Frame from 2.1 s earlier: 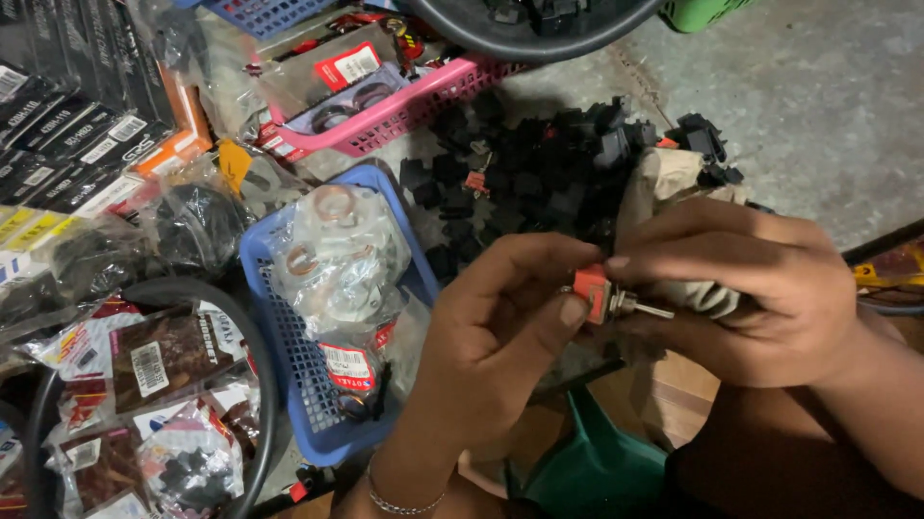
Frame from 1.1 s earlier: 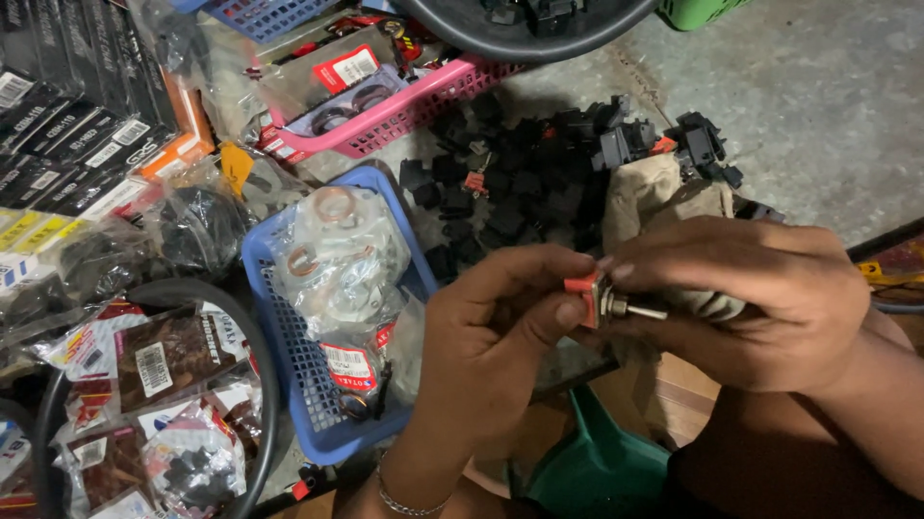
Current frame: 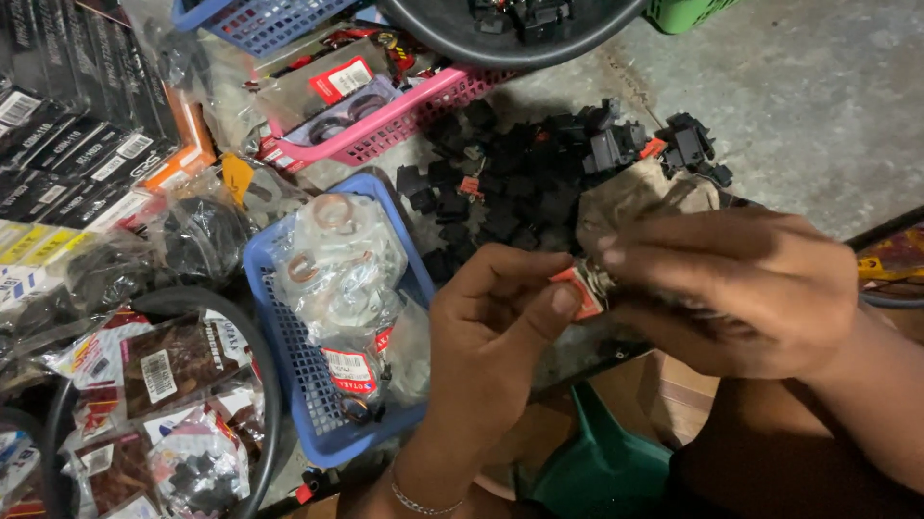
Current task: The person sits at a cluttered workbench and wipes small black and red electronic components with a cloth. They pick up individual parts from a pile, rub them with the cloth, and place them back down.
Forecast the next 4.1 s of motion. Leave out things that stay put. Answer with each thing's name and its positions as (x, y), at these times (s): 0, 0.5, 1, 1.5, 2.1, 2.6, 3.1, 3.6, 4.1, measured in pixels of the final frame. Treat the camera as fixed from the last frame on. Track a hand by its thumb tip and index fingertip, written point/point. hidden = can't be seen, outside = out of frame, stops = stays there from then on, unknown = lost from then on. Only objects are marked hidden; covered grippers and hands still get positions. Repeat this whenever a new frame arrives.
beige cloth: (642, 206) (640, 207) (643, 211) (643, 215) (647, 219) (641, 221) (730, 200) (622, 274) (665, 238)
red toggle switch with metal lever: (582, 290) (588, 296) (590, 290) (593, 304) (598, 310) (595, 303) (571, 280) (582, 301) (558, 265)
left hand: (568, 299)/(564, 270) (577, 306)/(573, 276) (577, 306)/(567, 273) (592, 327)/(578, 270) (594, 337)/(575, 292) (595, 338)/(568, 264) (579, 315)/(554, 241) (605, 326)/(579, 254) (557, 300)/(526, 255)
right hand: (610, 312)/(626, 264) (611, 312)/(615, 279) (627, 335)/(644, 274) (614, 333)/(632, 282) (621, 325)/(643, 315) (645, 295)/(652, 265) (753, 245)/(724, 126) (666, 279)/(649, 270) (678, 257)/(666, 193)

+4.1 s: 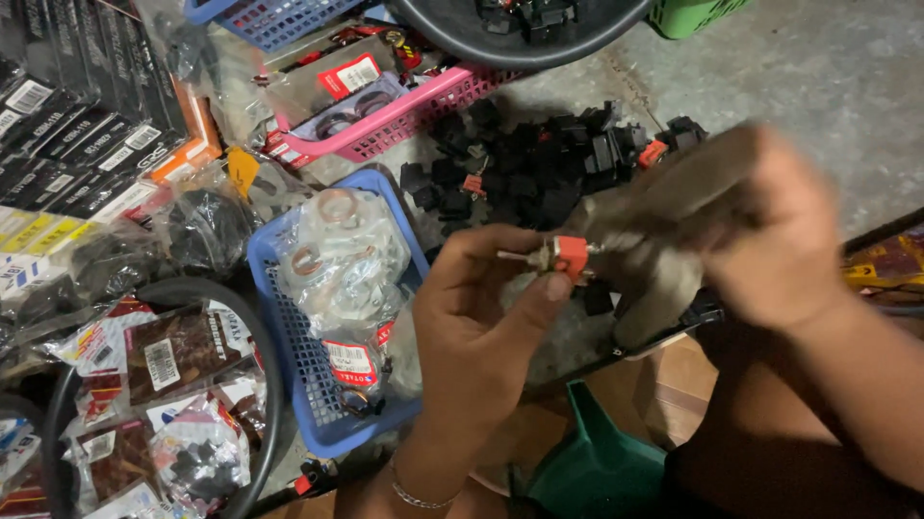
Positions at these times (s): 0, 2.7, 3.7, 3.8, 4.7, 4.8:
beige cloth: (671, 231) (719, 234) (662, 179) (657, 190) (643, 217) (639, 211)
small black switch with red button: hidden (597, 273) (582, 261) (578, 265) (563, 269) (561, 268)
left hand: (563, 290)/(532, 245) (577, 301)/(578, 266) (579, 298)/(576, 252) (568, 290)/(569, 247) (561, 307)/(546, 252) (563, 306)/(559, 264)
right hand: (684, 250)/(673, 187) (787, 183)/(820, 173) (604, 255)/(598, 241) (613, 254)/(609, 250) (692, 250)/(730, 210) (687, 268)/(709, 242)

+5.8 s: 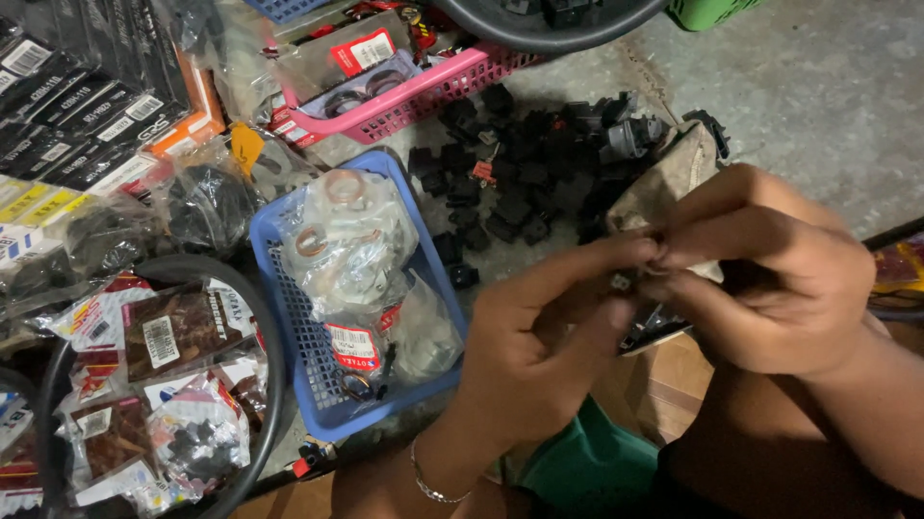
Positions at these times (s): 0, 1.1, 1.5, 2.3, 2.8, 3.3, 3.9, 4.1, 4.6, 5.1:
beige cloth: (671, 190) (668, 211) (667, 180) (675, 189) (671, 229) (660, 197) (673, 184) (672, 189) (678, 180) (673, 186)
small black switch with red button: (630, 277) (614, 268) (624, 274) (610, 277) (574, 244) (598, 265) (605, 274) (605, 279) (594, 265) (636, 281)
left hand: (615, 314)/(643, 250) (606, 297)/(598, 248) (614, 297)/(621, 263) (608, 301)/(607, 252) (557, 261)/(570, 218) (578, 270)/(600, 247) (595, 287)/(618, 277) (596, 285)/(617, 276) (604, 302)/(581, 262) (579, 299)/(590, 222)
right hand: (657, 285)/(680, 265) (707, 278)/(731, 250) (642, 280)/(644, 249) (636, 276)/(630, 257) (679, 239)/(665, 234) (632, 290)/(642, 251) (622, 300)/(620, 270) (644, 277)/(625, 278) (618, 302)/(634, 258) (658, 305)/(656, 282)

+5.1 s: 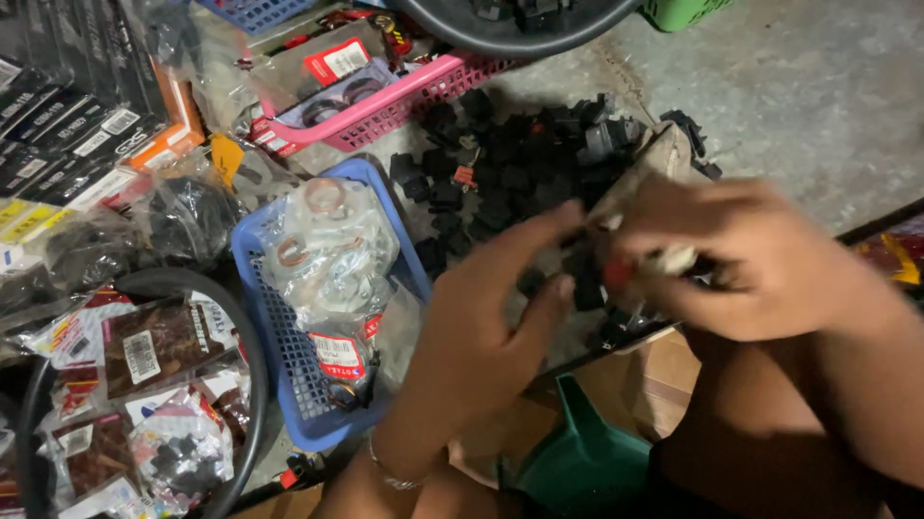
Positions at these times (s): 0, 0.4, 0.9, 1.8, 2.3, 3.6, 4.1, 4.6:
beige cloth: (650, 180) (651, 221) (657, 210) (673, 211) (649, 216) (653, 184) (705, 205) (666, 300)
black switch with metal terminals: hidden hidden hidden (587, 248) (576, 251) (579, 263) (596, 236) (596, 272)
left hand: (561, 293)/(570, 217) (529, 309)/(537, 285) (518, 285)/(528, 252) (561, 295)/(564, 228) (560, 291)/(579, 277) (565, 285)/(569, 240) (599, 257)/(590, 211) (607, 293)/(583, 226)
right hand: (640, 297)/(636, 274) (675, 92)/(674, 28) (709, 169)/(694, 104) (704, 183)/(750, 154) (723, 244)/(728, 217) (590, 267)/(596, 238) (616, 257)/(608, 198) (599, 285)/(595, 267)

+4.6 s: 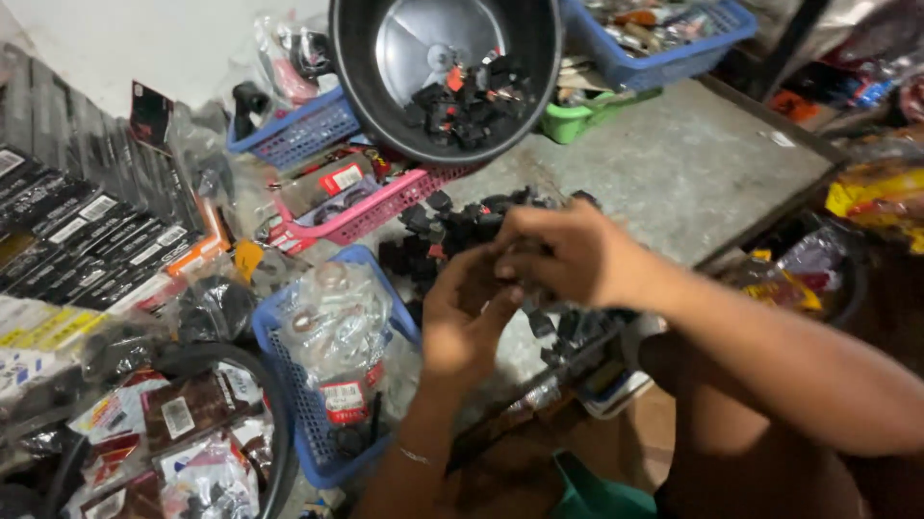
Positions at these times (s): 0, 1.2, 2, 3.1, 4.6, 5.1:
beige cloth: (541, 274) (523, 219) (525, 222) (526, 231) (580, 180) (536, 237)
black switch with metal terminals: (505, 271) (463, 264) (470, 277) (485, 277) hidden hidden
left hand: (520, 290)/(499, 249) (481, 274)/(466, 255) (486, 290)/(481, 274) (475, 292)/(475, 276) (514, 324)/(513, 299) (493, 285)/(482, 246)
right hand: (501, 271)/(496, 259) (516, 268)/(490, 250) (511, 292)/(493, 256) (520, 296)/(520, 276) (611, 132)/(594, 117) (550, 222)/(538, 204)

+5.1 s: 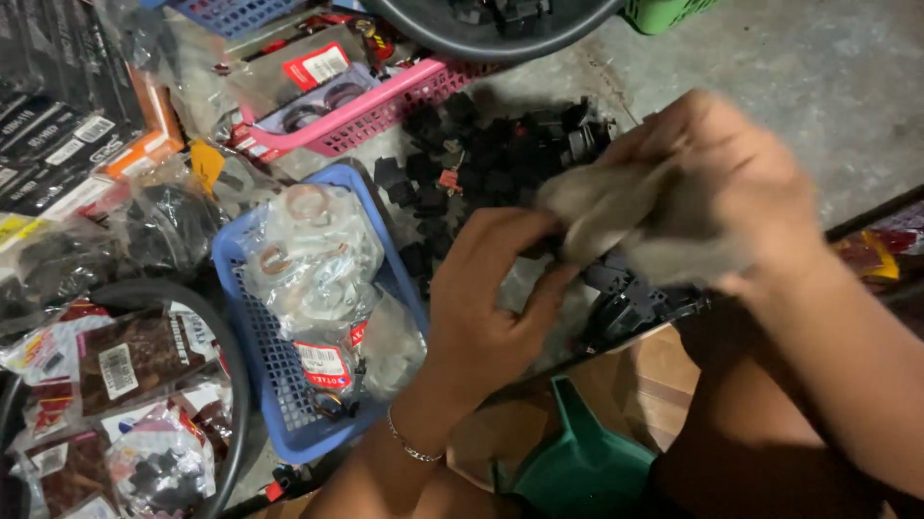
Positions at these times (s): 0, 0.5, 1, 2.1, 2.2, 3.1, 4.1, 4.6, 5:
beige cloth: (642, 216) (596, 236) (618, 253) (614, 252) (615, 245) (688, 190) (617, 247) (646, 209) (669, 202)
black rocker switch: (553, 242) (560, 250) hidden (591, 230) (581, 233) (577, 219) (600, 260) (586, 227) (591, 227)
left hand: (560, 279)/(555, 222) (563, 268)/(569, 231) (621, 283)/(632, 241) (568, 270)/(597, 196) (571, 268)/(593, 191) (581, 254)/(560, 187) (597, 271)/(609, 232) (589, 265)/(572, 217) (585, 261)/(568, 201)
right hand: (675, 198)/(656, 161) (591, 268)/(551, 208) (613, 277)/(581, 240) (617, 233)/(606, 190) (617, 235)/(619, 206) (719, 175)/(695, 140) (617, 267)/(604, 243) (671, 182)/(638, 177) (675, 219)/(664, 174)

